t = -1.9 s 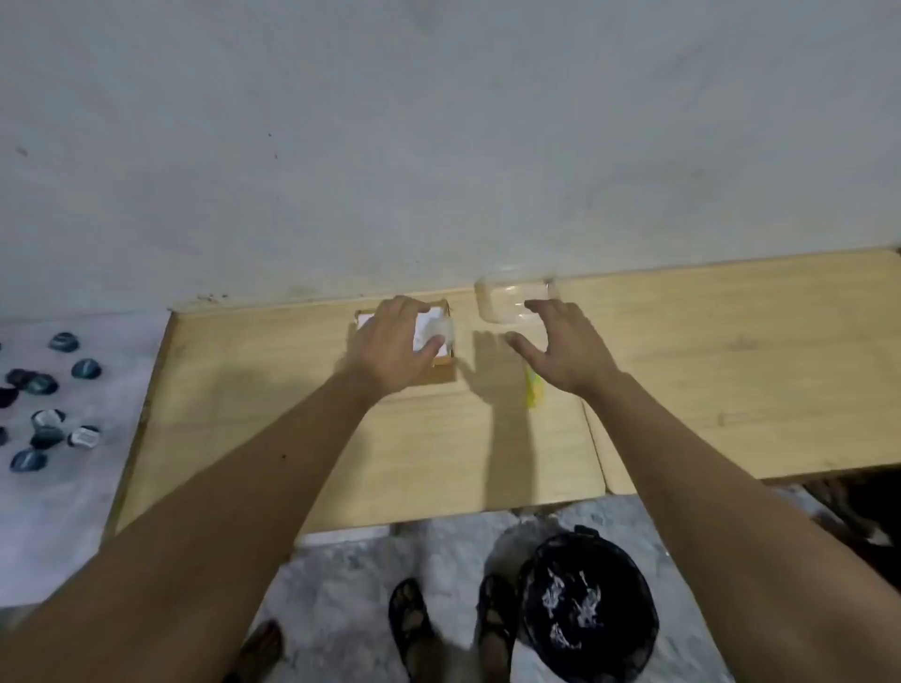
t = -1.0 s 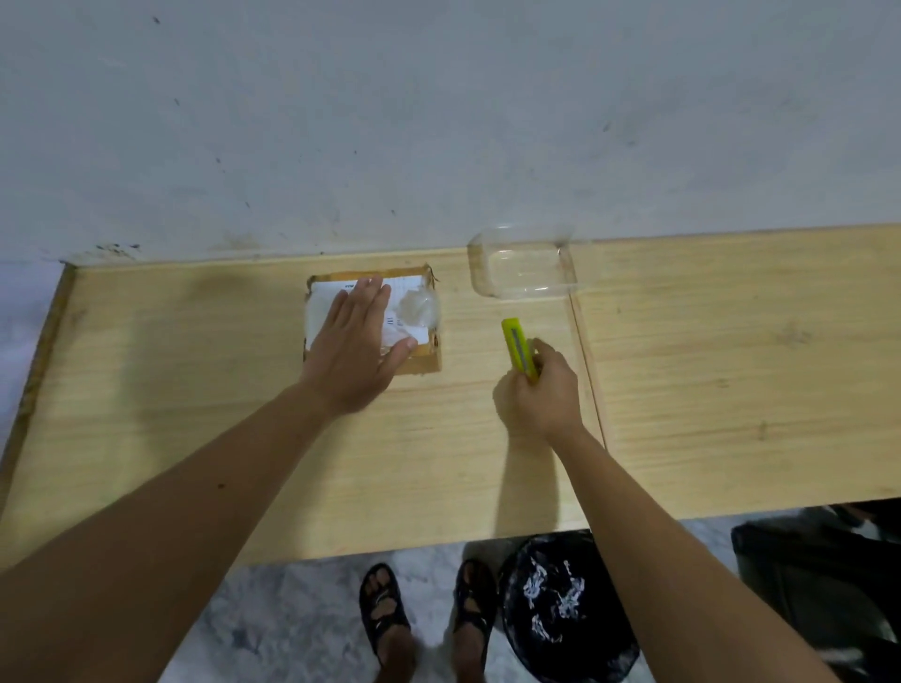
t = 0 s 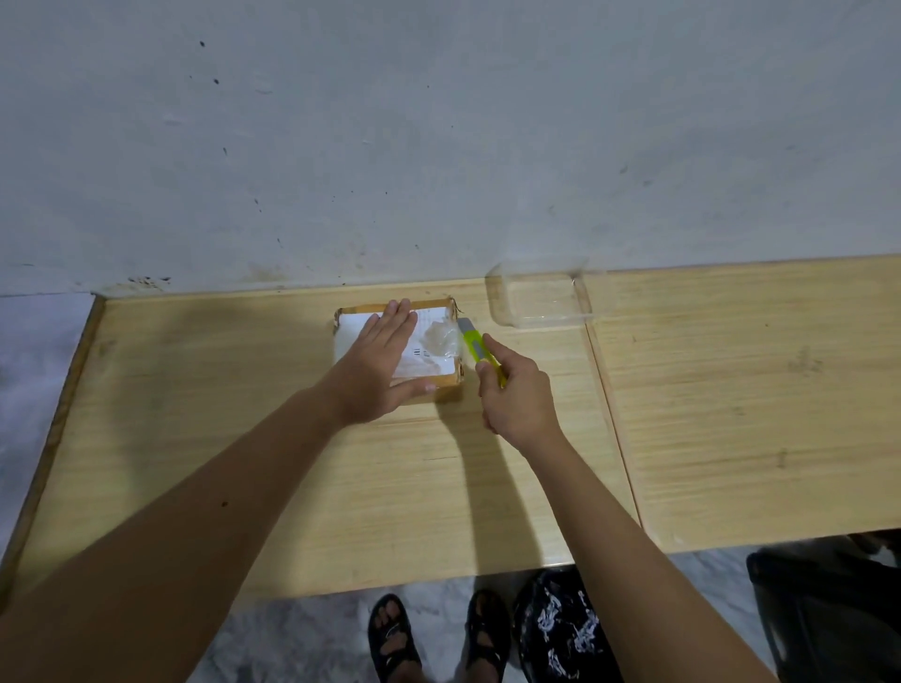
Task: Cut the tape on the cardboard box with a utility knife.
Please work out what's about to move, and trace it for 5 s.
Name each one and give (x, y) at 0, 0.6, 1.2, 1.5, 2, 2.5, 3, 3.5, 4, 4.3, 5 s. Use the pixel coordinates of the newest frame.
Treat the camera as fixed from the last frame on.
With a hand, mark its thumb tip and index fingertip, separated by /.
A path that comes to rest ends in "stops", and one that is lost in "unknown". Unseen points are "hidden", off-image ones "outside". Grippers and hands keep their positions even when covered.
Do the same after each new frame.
taped cardboard box: (398, 345) (397, 350) (398, 351) (397, 355) (441, 344) (474, 353) (484, 354) (483, 352) (489, 365) (498, 373) (475, 375)
yellow-green utility knife: (484, 356) (485, 368) (504, 404) (493, 416) (494, 418) (541, 405) (536, 398) (518, 445) (548, 451) (578, 465) (547, 446)
left hand: (434, 382)/(407, 317) (437, 385)/(409, 320) (442, 378)/(409, 308) (376, 412)/(373, 311) (441, 417)/(398, 315) (449, 420)/(424, 340) (468, 419)/(438, 336) (472, 418)/(436, 337) (475, 427)/(450, 353) (451, 437)/(469, 337) (481, 458)/(454, 365)
right hand: (489, 359)/(482, 331) (498, 374)/(479, 360) (510, 410)/(504, 379) (499, 422)/(493, 391) (498, 423)/(496, 396) (543, 412)/(544, 385) (534, 403)/(540, 374) (516, 445)/(516, 412) (548, 459)/(549, 424) (577, 472)/(581, 438) (545, 453)/(551, 420)

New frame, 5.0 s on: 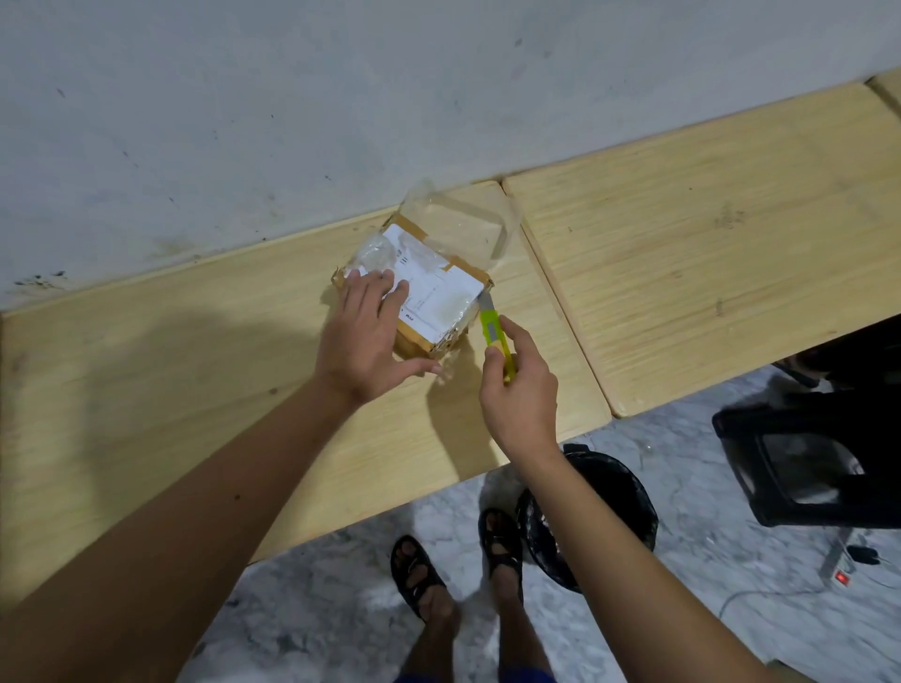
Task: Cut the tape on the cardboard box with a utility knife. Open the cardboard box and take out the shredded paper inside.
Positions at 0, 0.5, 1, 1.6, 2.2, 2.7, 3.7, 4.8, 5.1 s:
taped cardboard box: (412, 287) (413, 288) (414, 283) (415, 285) (420, 281) (418, 281) (415, 282) (411, 283) (390, 295)
yellow-green utility knife: (497, 338) (489, 343) (490, 340) (461, 409) (523, 356) (506, 343) (572, 278) (599, 277) (599, 277)
left hand: (441, 371)/(395, 290) (432, 365)/(399, 290) (438, 360)/(401, 290) (430, 371)/(405, 293) (382, 306)/(392, 280) (385, 317)/(391, 289) (447, 303)/(405, 264) (456, 332)/(400, 287) (388, 348)/(331, 308)
right hand: (498, 347)/(499, 317) (489, 354)/(491, 327) (488, 353)/(490, 329) (463, 416)/(459, 387) (528, 357)/(520, 367) (502, 360)/(491, 327) (555, 277)/(574, 273) (484, 257)/(474, 242) (443, 300)/(445, 240)

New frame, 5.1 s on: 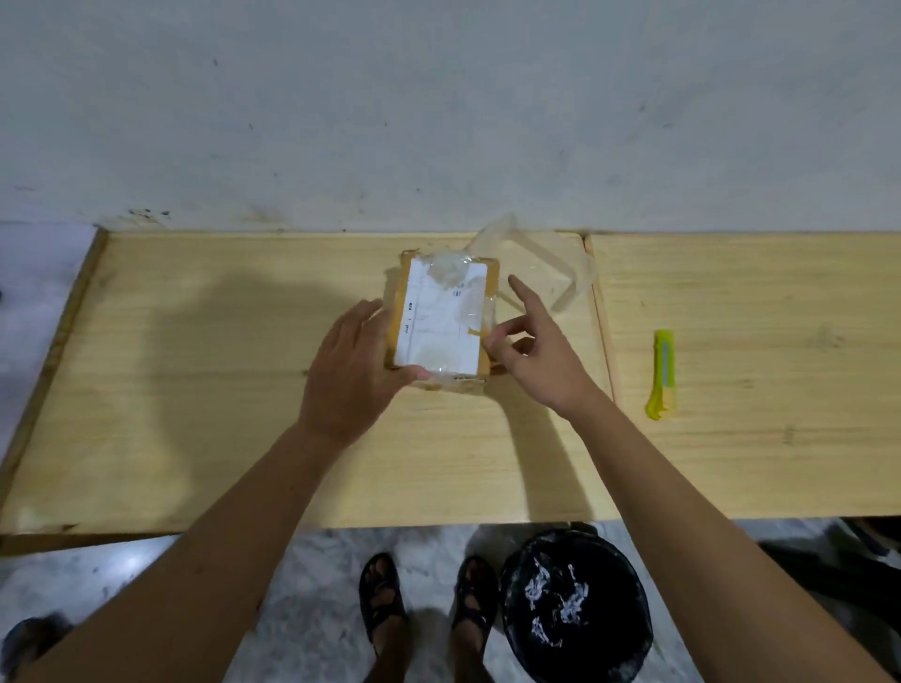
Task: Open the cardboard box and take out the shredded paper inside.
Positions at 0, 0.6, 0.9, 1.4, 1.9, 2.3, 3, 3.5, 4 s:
taped cardboard box: (442, 317) (373, 304) (373, 307) (370, 311) (373, 301) stops
left hand: (424, 368)/(383, 313) (357, 361)/(309, 297) (346, 361)/(301, 285) (345, 358)/(304, 285) (340, 358)/(299, 286) (339, 357)/(304, 290) stops
right hand: (492, 337)/(512, 279) (395, 345)/(402, 312) (422, 349)/(420, 280) (420, 253)/(417, 242) (403, 208)/(421, 216) (362, 314)/(352, 267) (376, 343)/(339, 308) (378, 330)/(337, 299) (373, 330)/(346, 287)

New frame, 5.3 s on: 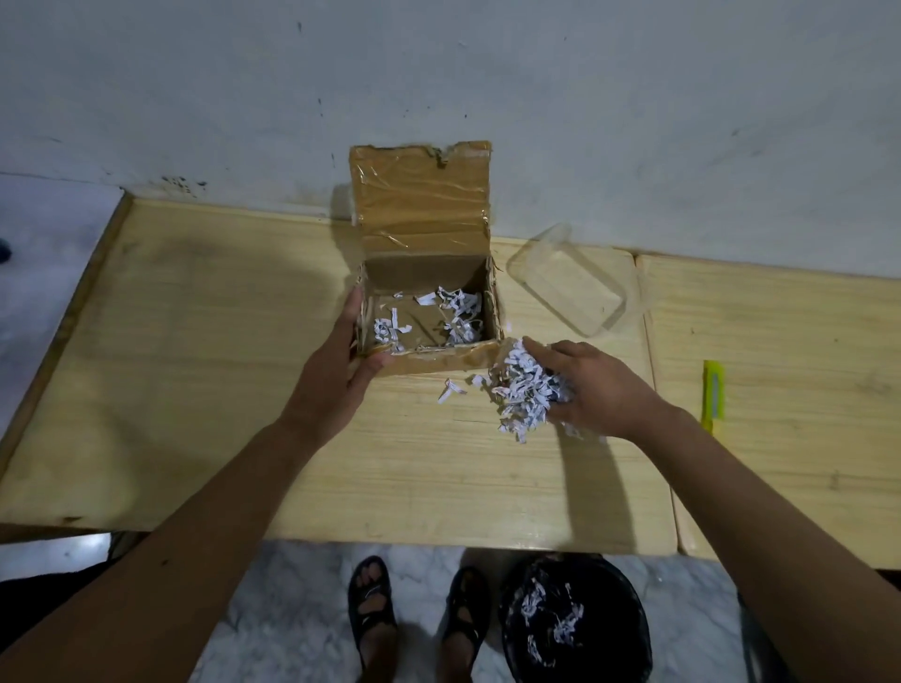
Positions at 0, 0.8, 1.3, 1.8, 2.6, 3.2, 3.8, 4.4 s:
left hand: (393, 354)/(358, 287) (387, 359)/(358, 290) (389, 361)/(354, 290) (376, 363)/(352, 292) (388, 354)/(358, 291) stops
right hand: (546, 412)/(526, 337) (542, 357)/(543, 354) (466, 298)/(449, 285) (431, 343)/(419, 323) (413, 351)/(388, 312) (406, 353)/(386, 355) (408, 338)/(408, 340) (547, 358)/(540, 349)

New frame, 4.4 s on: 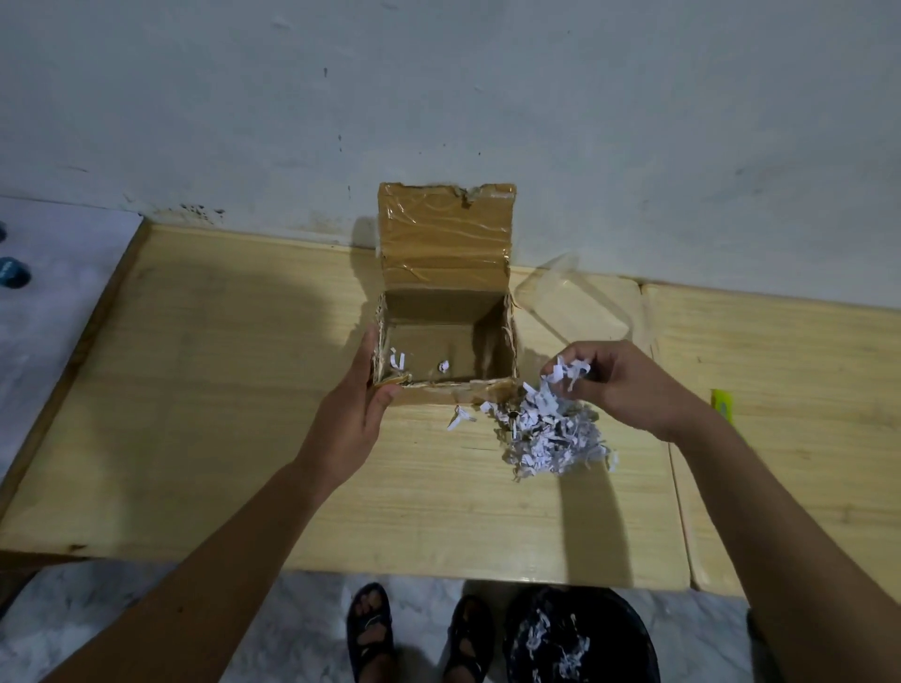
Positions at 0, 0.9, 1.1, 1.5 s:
right hand: (557, 388)/(551, 379) (517, 353)/(504, 343) (444, 354)/(433, 337) (432, 370)/(413, 364)

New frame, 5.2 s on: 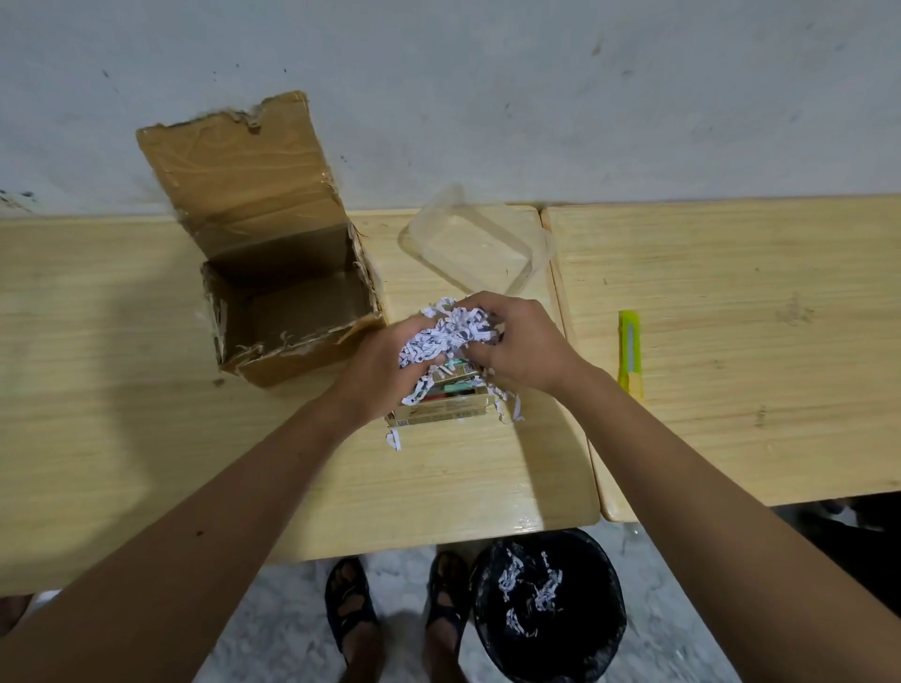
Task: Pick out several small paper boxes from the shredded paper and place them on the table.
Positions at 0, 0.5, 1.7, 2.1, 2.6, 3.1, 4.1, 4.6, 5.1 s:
clear plastic container: (473, 244) (473, 244) (473, 244) (485, 233) (486, 226) stops
small brown box with red and teal print: (441, 403) (441, 403) (549, 319) (557, 290) (549, 279) (546, 287) stops
small brown box with teal print: (453, 370) (453, 370) (453, 370) (453, 370) (453, 370) (451, 370) (515, 377) (534, 369) (551, 313)
left hand: (440, 363)/(439, 328) (438, 355)/(427, 320) (446, 350)/(428, 324) (444, 350)/(431, 332) (442, 349)/(430, 328) (437, 344)/(429, 327) (441, 359)/(427, 332) stops
right hand: (465, 351)/(458, 316) (483, 376)/(473, 366) (567, 339)/(562, 302) (576, 310)/(577, 282) (567, 301)/(572, 266) (481, 369)/(462, 360) (542, 390)/(537, 355) (569, 394)/(567, 346) (576, 334)/(586, 307)

